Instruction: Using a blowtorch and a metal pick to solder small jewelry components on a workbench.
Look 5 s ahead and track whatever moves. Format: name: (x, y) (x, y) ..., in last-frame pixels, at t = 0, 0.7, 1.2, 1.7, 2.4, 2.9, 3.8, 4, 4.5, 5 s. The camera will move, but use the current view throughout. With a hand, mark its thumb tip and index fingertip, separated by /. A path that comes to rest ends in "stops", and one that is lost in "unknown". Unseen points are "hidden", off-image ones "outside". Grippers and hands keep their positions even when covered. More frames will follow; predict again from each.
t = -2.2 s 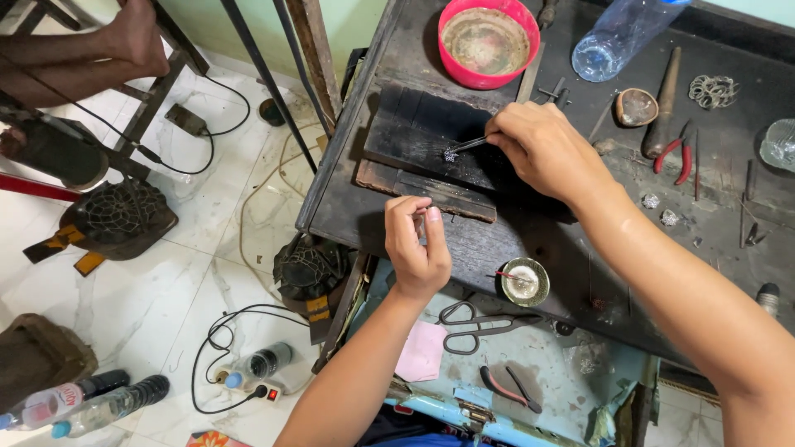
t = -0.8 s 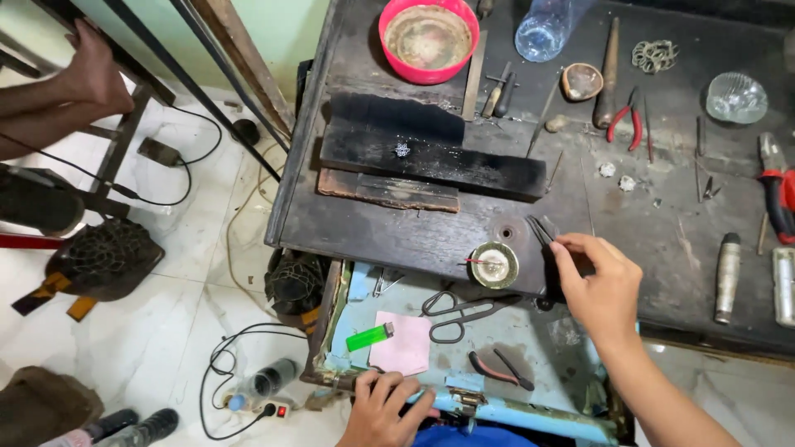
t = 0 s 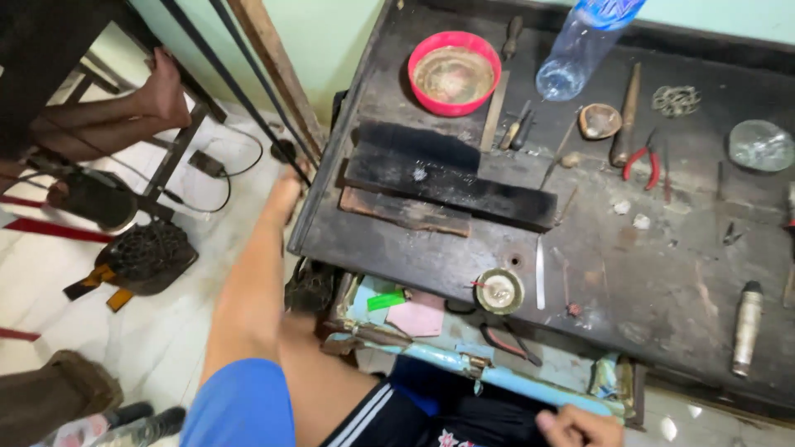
green lighter: (389, 299) (389, 299) (396, 308) (423, 256) (404, 313) (390, 305) stops
metal blowtorch: hidden (293, 323) (465, 311) (461, 311) (437, 300) (412, 281) (372, 260) (374, 258) (377, 264) (383, 264)
left hand: (303, 165)/(308, 169) (303, 320)/(316, 329) (391, 319)/(385, 310) (426, 226)/(432, 263) (414, 316)/(406, 301) (394, 324)/(394, 301) (370, 310)/(370, 298) (371, 307)/(372, 293) (373, 315)/(370, 305) (381, 313)/(375, 305)
right hand: (540, 411)/outside (310, 360)/(309, 294) (460, 369)/(459, 333) (446, 383)/(470, 329) (421, 372)/(450, 310) (406, 373)/(439, 304) (500, 361)/(495, 356) (502, 362)/(497, 357) (505, 368)/(501, 362) outside

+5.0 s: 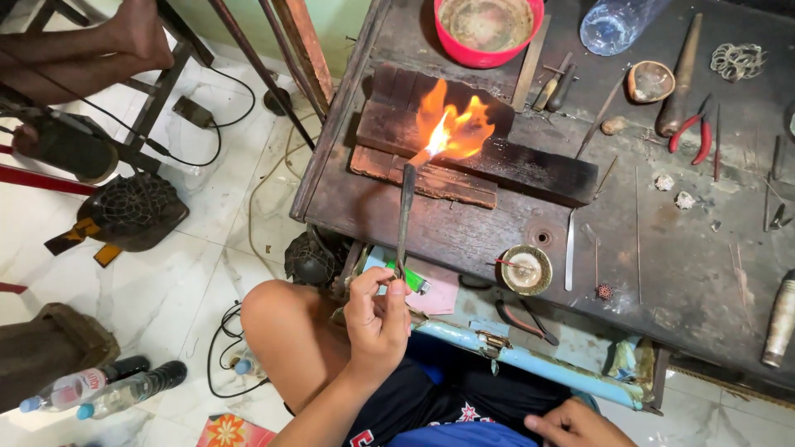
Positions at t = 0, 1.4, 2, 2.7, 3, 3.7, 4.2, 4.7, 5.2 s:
metal blowtorch: (402, 233) (388, 223) (395, 224) (374, 221) (395, 228) (418, 243) (415, 210) (395, 217) (421, 223)
left hand: (399, 288)/(393, 279) (381, 274)/(380, 260) (387, 278)/(386, 264) (368, 275)/(367, 263) (388, 279)/(384, 269) (411, 295)/(406, 283) (398, 269)/(396, 253) (386, 281)/(382, 264) (409, 285)/(407, 271)
right hand: (524, 420)/(565, 444) (522, 397)/(549, 445) stops

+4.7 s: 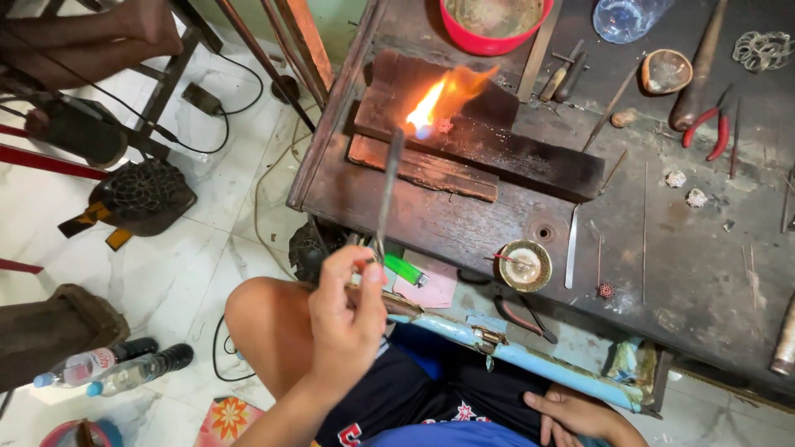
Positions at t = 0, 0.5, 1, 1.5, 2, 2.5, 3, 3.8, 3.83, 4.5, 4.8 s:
metal blowtorch: (385, 209) (412, 216) (403, 218) (478, 239) (479, 244) (480, 241) (491, 248) stops
left hand: (374, 274)/(371, 256) (398, 278)/(396, 264) (397, 280)/(394, 267) (462, 301)/(471, 285) (460, 297)/(469, 282) (460, 292)/(473, 278) (468, 301)/(480, 287) (462, 300)/(478, 284) (462, 299)/(478, 284) (465, 296)/(478, 281) (468, 294)/(479, 282)

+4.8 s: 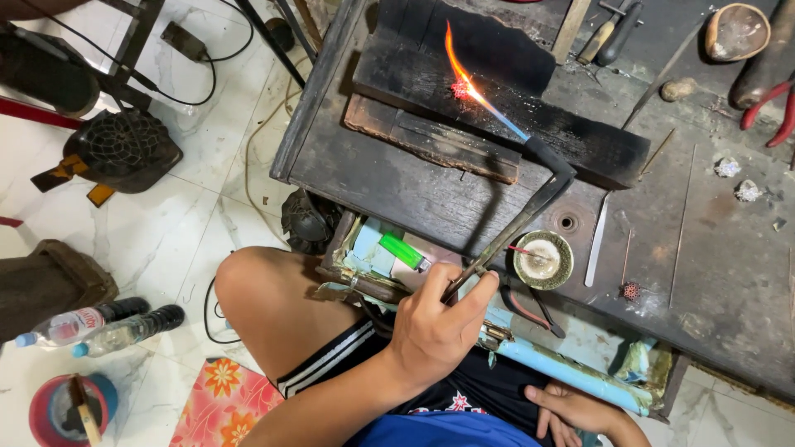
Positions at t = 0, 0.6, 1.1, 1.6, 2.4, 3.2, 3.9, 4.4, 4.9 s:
metal blowtorch: (506, 235) (502, 231) (366, 208) (363, 205) (358, 204) (356, 207) (361, 204) (348, 198) (346, 188)
left hand: (478, 289)/(493, 278) (471, 288)/(488, 274) (359, 264)/(351, 254) (355, 257)/(351, 244) (350, 259)/(347, 246) (345, 265)/(341, 251) (352, 259)/(348, 247) (337, 251)/(334, 237) (331, 238)/(331, 224)

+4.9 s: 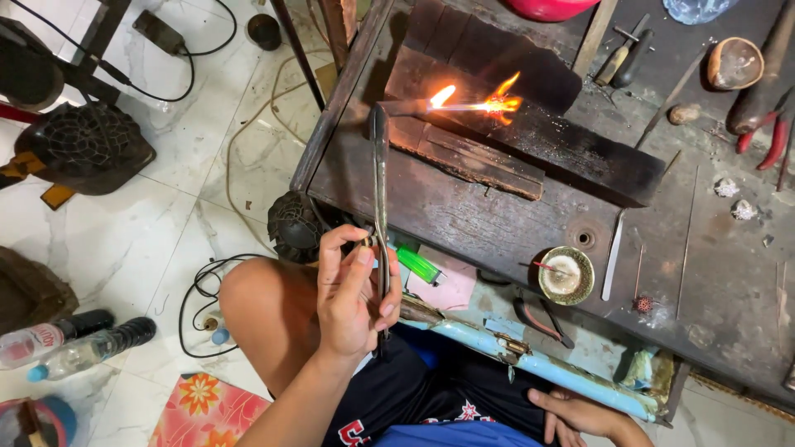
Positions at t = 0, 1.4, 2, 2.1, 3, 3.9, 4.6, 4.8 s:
left hand: (364, 255)/(364, 240) (366, 251)/(366, 237) (356, 257)/(354, 244) (357, 255)/(355, 242) (366, 252)/(366, 237) (352, 242)/(352, 228) stops

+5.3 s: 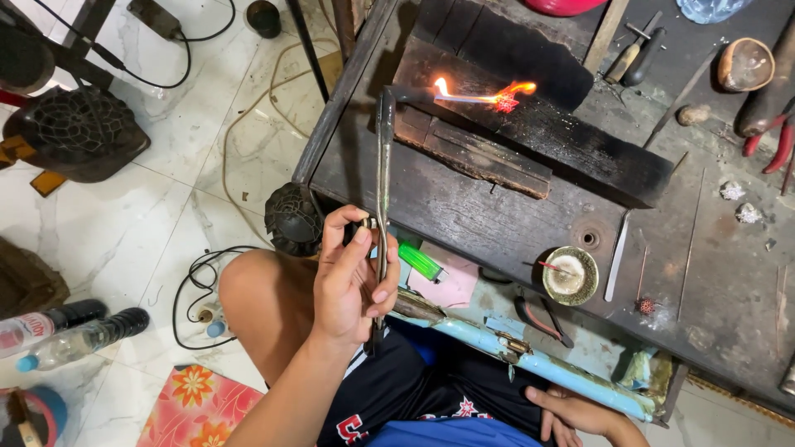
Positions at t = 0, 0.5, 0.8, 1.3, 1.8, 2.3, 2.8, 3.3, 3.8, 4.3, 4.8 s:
metal blowtorch: (383, 189) (387, 189) (389, 188) (393, 190) (393, 190) (392, 190) (383, 194) (391, 194) (397, 194) stops
left hand: (363, 235)/(364, 222) (368, 235)/(367, 221) (370, 235)/(369, 222) (374, 237)/(372, 224) (373, 238)/(373, 223) (373, 238)/(370, 224) (366, 250)/(366, 234) (373, 245)/(372, 230) (377, 241)/(377, 227) stops

